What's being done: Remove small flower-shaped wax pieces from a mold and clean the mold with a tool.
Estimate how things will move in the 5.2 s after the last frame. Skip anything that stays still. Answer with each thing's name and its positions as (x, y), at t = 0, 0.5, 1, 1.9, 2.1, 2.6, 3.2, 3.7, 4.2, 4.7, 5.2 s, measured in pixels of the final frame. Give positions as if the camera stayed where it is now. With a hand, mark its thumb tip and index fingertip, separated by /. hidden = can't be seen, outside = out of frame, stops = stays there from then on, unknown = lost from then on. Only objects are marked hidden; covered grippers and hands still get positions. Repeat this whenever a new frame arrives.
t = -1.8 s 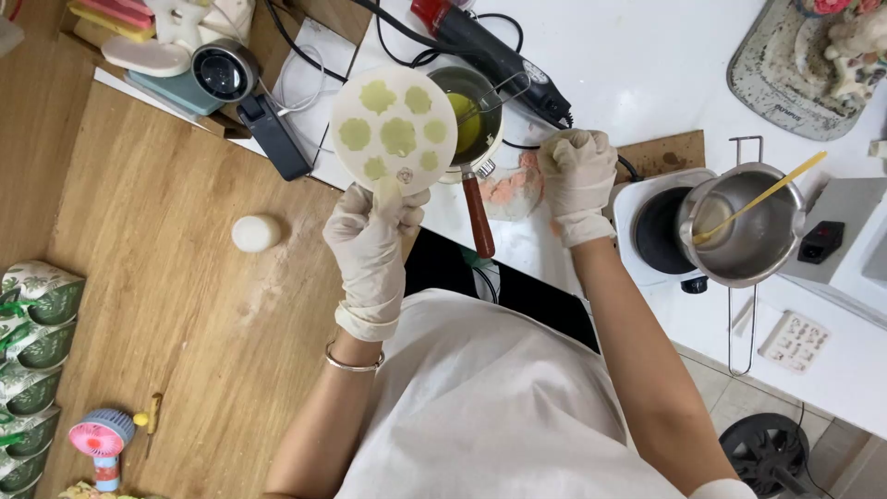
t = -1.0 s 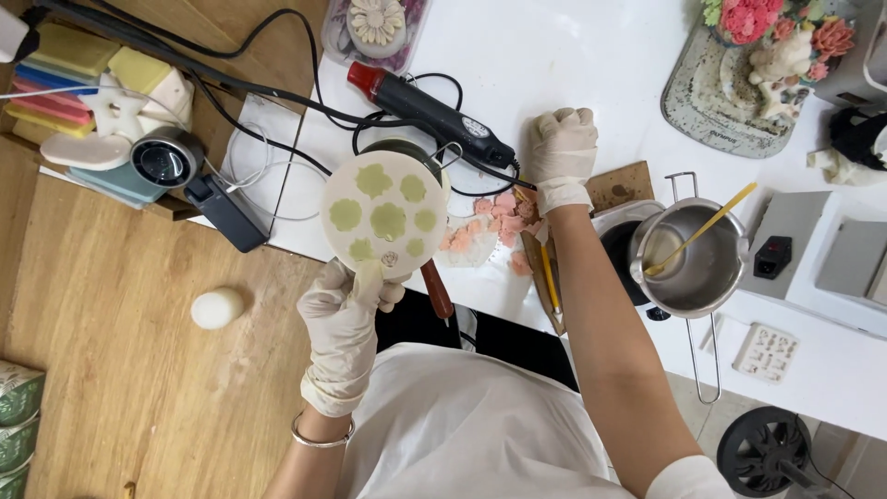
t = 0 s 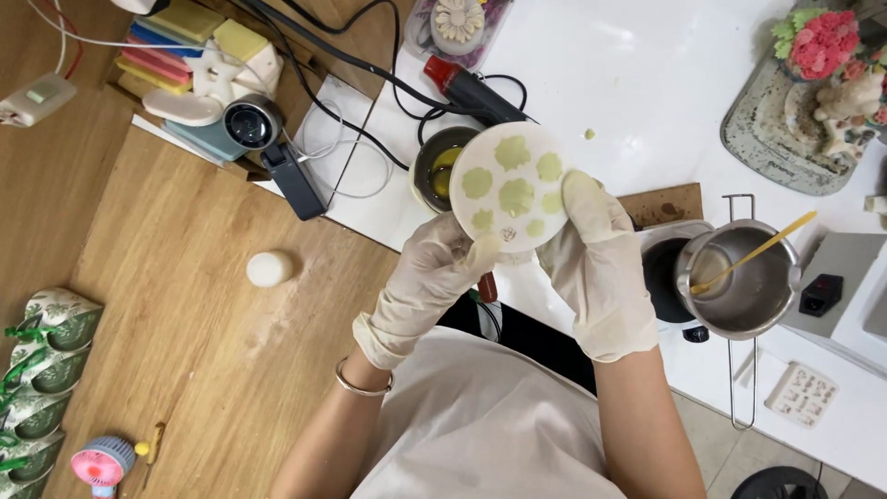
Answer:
round white silicone flower mold: (511, 189) (476, 183) (476, 179) (482, 217) (490, 226) (507, 236) (498, 218) (499, 234) (501, 241) (505, 235) (469, 204)
small green wax flower: (535, 227) (516, 205) (518, 194) (509, 189) (509, 198) (520, 201) (501, 193) (513, 210) (522, 221) (576, 173) (615, 138)
small green wax flower: (482, 220) hidden hidden (515, 240) (526, 246) (547, 240) hidden hidden hidden hidden (497, 178)
round green wax rose: (477, 182) (437, 207) (439, 206) (484, 257) (499, 267) (527, 270) hidden hidden hidden hidden (504, 211)
small green wax blossom: (552, 202) (514, 173) (515, 163) hidden hidden (492, 211) hidden hidden hidden hidden (434, 195)
ruffled green wax flower: (549, 166) (487, 147) (485, 142) hidden hidden (474, 239) hidden hidden hidden hidden (441, 225)
left hand: (498, 248)/(501, 235) (496, 220)/(466, 154) (503, 212)/(459, 147) (482, 185)/(482, 176) (488, 184)/(497, 188) (488, 182)/(510, 185) (485, 186)/(488, 181) (494, 191)/(506, 195) (502, 205)/(518, 203) (500, 191)/(502, 189) (405, 188)/(424, 173)
right hand: (581, 181)/(561, 173) (549, 176)/(526, 165) (549, 177)/(528, 175) (532, 183)/(526, 182) (532, 192)/(529, 188) (549, 179)/(536, 177) (498, 210)/(524, 166) (502, 225)/(530, 200) (513, 227)/(537, 214) (539, 216)/(540, 206) (639, 133)/(630, 140)

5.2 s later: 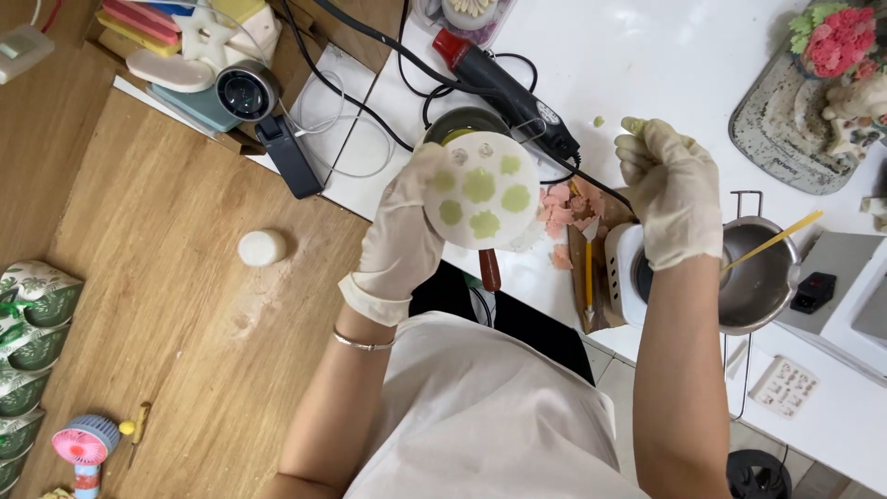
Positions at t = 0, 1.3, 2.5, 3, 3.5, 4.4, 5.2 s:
round white silicone flower mold: (480, 190) (486, 205) (526, 223) (522, 230) (524, 233) (514, 230) (510, 227)
small green wax flower: (510, 164) (508, 181) (530, 190) (526, 194) (531, 197) (520, 195) (531, 191)
round green wax rose: (516, 198) (518, 211) (558, 208) (557, 213) (560, 216) hidden hidden
small green wax blossom: (443, 180) (449, 197) (500, 258) (491, 261) (490, 263) hidden (486, 260)
ruffled green wax flower: (450, 211) (457, 227) (530, 266) (521, 272) (520, 275) (508, 270) (513, 265)
left hand: (414, 172)/(433, 157) (428, 170)/(453, 164) (489, 200)/(509, 189) (488, 197)/(506, 178) (487, 203)/(492, 165) (482, 194)/(497, 182) (487, 193)/(500, 178)
right hand: (656, 120)/(646, 128) (635, 134)/(621, 121) (556, 170)/(538, 172) (564, 173)/(556, 166) (566, 177)/(554, 170) (505, 215)/(537, 181) (526, 212)/(543, 178)

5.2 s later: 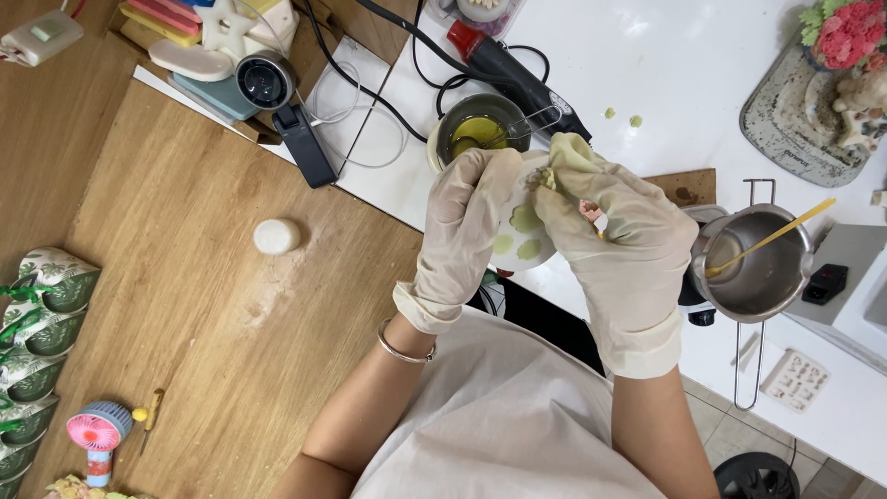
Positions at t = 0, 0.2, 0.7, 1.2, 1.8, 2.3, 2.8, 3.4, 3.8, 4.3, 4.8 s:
round white silicone flower mold: (527, 212) (529, 207) (502, 200) (492, 201) (505, 201) (525, 192) (511, 191) (522, 204) (526, 206) (529, 211) (529, 217)
small green wax flower: (546, 179) (565, 169) (623, 135) (613, 134) (605, 133) stops
round green wax rose: hidden (559, 218) (524, 176) (511, 181) (525, 179) (532, 162) (508, 163) (535, 175) (549, 182) (557, 189) (556, 196)
small green wax blossom: (502, 244) (503, 238) (471, 229) (465, 226) (481, 230) (523, 228) hidden hidden hidden hidden hidden
ruffled green wax flower: (528, 249) (528, 244) (502, 237) (494, 236) (510, 235) (550, 214) hidden hidden hidden hidden hidden
left hand: (505, 178)/(516, 165) (502, 172)/(513, 162) (449, 158)/(468, 161) (449, 157)/(465, 163) (457, 165)/(476, 162) (483, 162)/(500, 149) (454, 165)/(483, 157) (491, 182)/(507, 161) (509, 184)/(526, 170) (525, 187)/(538, 176) (518, 192)/(537, 182)
right hand: (543, 196)/(561, 163) (565, 183)/(573, 153) (644, 139)/(627, 139) (621, 123)/(628, 124) (621, 130)/(623, 129) (569, 138)/(548, 135) (505, 190)/(532, 135) (513, 195)/(556, 150) (528, 199)/(568, 156) (534, 199)/(573, 169) (534, 202)/(574, 190)

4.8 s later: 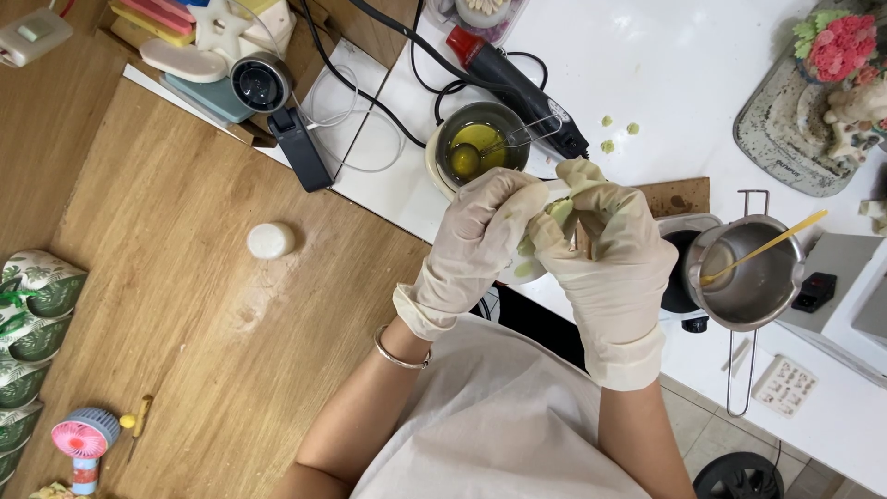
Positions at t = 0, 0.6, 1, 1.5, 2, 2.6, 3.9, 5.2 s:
round white silicone flower mold: (534, 229) (531, 221) (511, 212) (527, 195) (503, 188) (579, 282) (589, 227) (568, 265)
round green wax rose: (560, 208) (568, 195) (628, 166) (643, 90) (620, 100) hidden (628, 99) (628, 99)
small green wax blossom: hidden hidden (505, 248) (520, 232) (502, 223) (543, 302) (595, 268) (578, 231)
ruffled green wax flower: hidden hidden (533, 235) (549, 218) (527, 209) (574, 315) (624, 248) (543, 244)
left hand: (523, 204)/(541, 193) (522, 191)/(528, 184) (478, 181)/(493, 172) (497, 159)/(504, 158) (468, 150)/(475, 153) (579, 201)/(599, 185) (551, 171)/(548, 179) (542, 223)/(568, 198)
right hand: (539, 214)/(579, 203) (569, 203)/(572, 201) (656, 173)/(620, 164) (651, 76)/(657, 81) (620, 95)/(620, 85) (637, 53)/(588, 26) (652, 184)/(616, 173) (620, 208)/(598, 203)

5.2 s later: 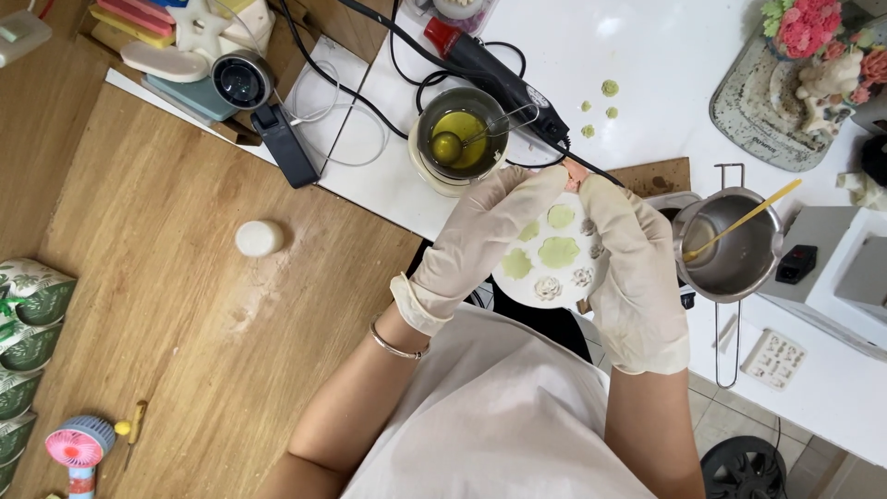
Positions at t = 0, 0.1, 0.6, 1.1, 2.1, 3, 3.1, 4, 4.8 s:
round white silicone flower mold: (552, 249) (553, 253) (548, 211) (507, 181) (505, 177) (511, 174) (512, 174) (505, 169) (466, 155)
small green wax blossom: (560, 216) (563, 218) (551, 183) (503, 153) (516, 157) (526, 155) (526, 154) (590, 132) hidden
ruffled green wax flower: (527, 230) (528, 232) (521, 207) hidden hidden hidden hidden (469, 173) (435, 168)
left hand: (523, 209)/(549, 185) (528, 205)/(557, 181) (527, 169)/(527, 175) (475, 153)/(487, 143) (499, 146)/(512, 141) (502, 157)/(505, 136) (502, 156)/(505, 138) (450, 153)/(463, 132) (406, 126)/(436, 117)
right hand: (598, 191)/(577, 188) (606, 190)/(586, 184) (587, 166)/(636, 133) (492, 171)/(517, 138) (501, 169)/(531, 165) (520, 158)/(539, 160) (512, 159)/(538, 158) (620, 137)/(606, 146) (621, 117)/(629, 115)

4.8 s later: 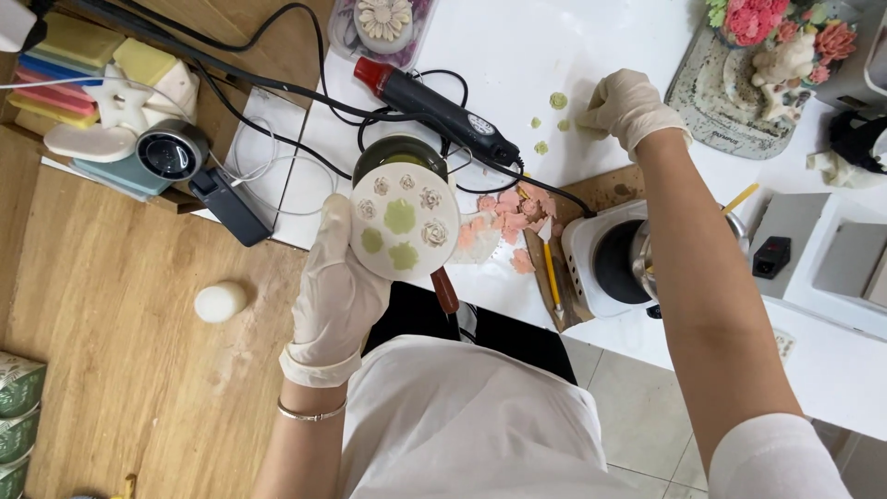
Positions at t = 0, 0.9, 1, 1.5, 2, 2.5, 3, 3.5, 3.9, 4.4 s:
round white silicone flower mold: (403, 220) (485, 255) (489, 254) (481, 279) (448, 256) (437, 284) (439, 282) (441, 263) (443, 268) (452, 263)
ruffled green wax flower: (371, 240) (460, 231) (468, 228) (477, 245) (436, 227) (443, 256) (452, 252) (512, 220) (529, 213) (546, 191)
left hand: (332, 204)/(365, 186) (406, 237)/(449, 215) (413, 255)/(445, 232) (420, 259)/(436, 224) (398, 245)/(417, 215) (410, 278)/(435, 227) (422, 279)/(437, 231) (387, 241)/(414, 216) (385, 266)/(415, 219) (402, 237)/(422, 222)
right hand: (580, 123)/(588, 119) (505, 203)/(482, 199) (525, 203)/(503, 197) (515, 216)/(486, 220) (492, 248)/(517, 237) (434, 281)/(461, 233) (452, 276)/(465, 239) (534, 229)/(507, 199) (552, 223)/(523, 195) (603, 189)/(529, 188)

